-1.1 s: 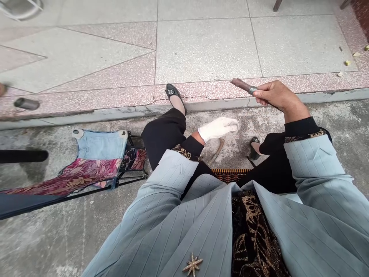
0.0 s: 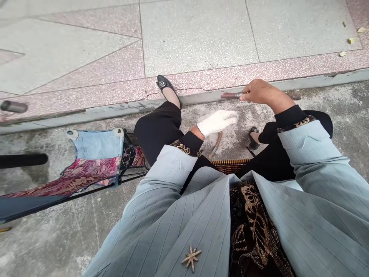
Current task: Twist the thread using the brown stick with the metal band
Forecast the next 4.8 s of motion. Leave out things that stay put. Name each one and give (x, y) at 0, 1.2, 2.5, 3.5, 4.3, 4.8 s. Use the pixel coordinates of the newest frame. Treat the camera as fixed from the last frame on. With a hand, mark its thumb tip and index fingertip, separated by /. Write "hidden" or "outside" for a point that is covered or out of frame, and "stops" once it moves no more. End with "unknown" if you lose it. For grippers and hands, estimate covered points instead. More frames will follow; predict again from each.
brown stick with metal band: (240, 96) (239, 118) (239, 88) (238, 83) (234, 102) (224, 95)
left hand: (237, 119)/(235, 124) (225, 93)/(231, 107) (224, 99)/(225, 98) unknown
right hand: (239, 100)/(246, 101) (240, 123)/(246, 123) (235, 89)/(242, 96) (232, 83)/(241, 93) (235, 107)/(243, 108) (223, 101)/(227, 103)

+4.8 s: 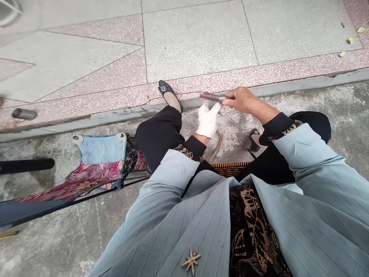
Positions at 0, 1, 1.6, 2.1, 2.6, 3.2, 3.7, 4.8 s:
brown stick with metal band: (223, 99) (233, 121) (240, 94) (239, 87) (239, 131) (234, 102) (237, 94) (244, 89)
left hand: (220, 100)/(220, 105) (221, 108)/(224, 109) (234, 119)/(235, 122) (234, 115)/(233, 120) (226, 117)/(221, 121) (233, 133)/(232, 136) (221, 111)/(220, 116) (230, 105)/(229, 110)
right hand: (222, 105)/(226, 106) (236, 127)/(240, 125) (241, 99)/(245, 102) (239, 90)/(245, 98) (235, 121)/(240, 120) (237, 105)/(240, 107) (237, 101)/(242, 107) (245, 95)/(245, 102)

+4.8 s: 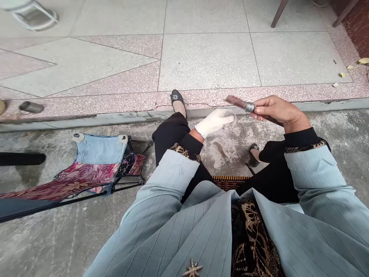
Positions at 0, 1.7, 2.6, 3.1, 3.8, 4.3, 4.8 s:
brown stick with metal band: (250, 107) hidden (233, 135) (238, 134) (240, 159) (238, 143) (244, 156)
left hand: (236, 120)/(234, 124) (233, 122)/(232, 127) (232, 138)/(228, 140) (233, 148)/(230, 152) (233, 146)/(230, 152) (230, 168)/(226, 171) (237, 154)/(237, 159)

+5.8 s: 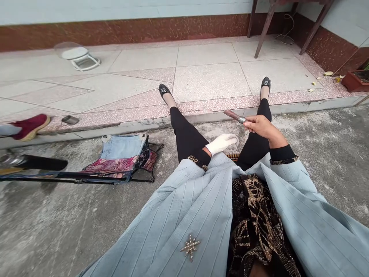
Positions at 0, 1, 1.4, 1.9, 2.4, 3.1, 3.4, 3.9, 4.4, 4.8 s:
brown stick with metal band: (242, 120) (243, 121) (241, 128) (247, 116) (247, 119) (249, 112) (251, 115) (239, 141) (251, 115) (248, 120)
left hand: (238, 139)/(237, 144) (239, 142)/(237, 147) (232, 132)/(230, 132) (235, 126)/(234, 130) (235, 140)/(233, 143) (238, 135)/(237, 140) (238, 143)/(235, 146) (232, 121)/(231, 123) (241, 137)/(239, 141) (236, 135)/(234, 137)
right hand: (244, 123)/(247, 129) (242, 124)/(245, 128) (243, 130)/(245, 133) (247, 121)/(249, 126) (249, 123)/(249, 125) (249, 118)/(248, 121) (252, 119)/(253, 122) (244, 144)/(245, 147) (251, 119)/(253, 123) (250, 124)/(251, 127)

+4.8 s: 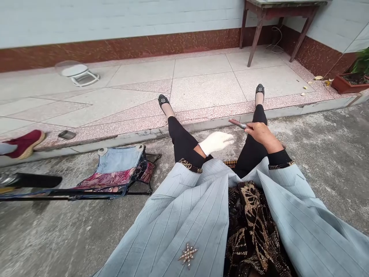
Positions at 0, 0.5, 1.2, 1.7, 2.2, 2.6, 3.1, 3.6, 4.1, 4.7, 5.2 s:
brown stick with metal band: (244, 126) (240, 131) (242, 130) (253, 117) (241, 136) (243, 125) (242, 130) stops
left hand: (233, 142)/(231, 144) (236, 133)/(235, 140) (235, 144)/(231, 146) (240, 141)/(240, 147) (231, 141)/(229, 145) (237, 147)/(236, 152) (232, 146)/(230, 147) (236, 144)/(236, 149) (234, 147)/(231, 151) (234, 141)/(234, 147) (231, 146)/(229, 149)
right hand: (246, 129)/(247, 133) (243, 138)/(243, 140) (245, 133)/(247, 136) (255, 122)/(256, 127) (244, 139)/(246, 142) (245, 130)/(247, 134) (244, 132)/(246, 135) (242, 130)/(245, 135) (243, 132)/(246, 136) (242, 133)/(246, 138) (245, 133)/(245, 136)

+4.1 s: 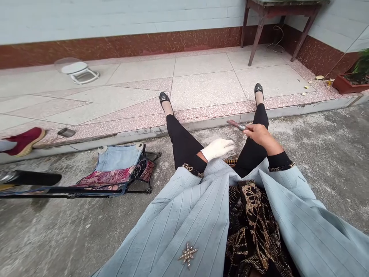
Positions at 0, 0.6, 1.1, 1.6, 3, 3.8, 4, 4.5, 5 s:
brown stick with metal band: (242, 128) (242, 128) (242, 127) (239, 149) (244, 127) (241, 149) (241, 138) (249, 122) (237, 153)
left hand: (234, 147)/(232, 150) (234, 140)/(234, 146) (231, 145)/(229, 148) (232, 139)/(233, 140) (236, 142)/(236, 148) (237, 147)/(233, 148) (238, 141)/(239, 145) (239, 153)/(233, 156) (227, 134)/(224, 139)
right hand: (243, 132)/(246, 135) (242, 132)/(246, 137) (245, 132)/(246, 136) (245, 150)/(246, 154) (246, 132)/(248, 136) (247, 152)/(250, 154) (245, 144)/(246, 146) (249, 128)/(250, 131) (242, 155)/(243, 157)

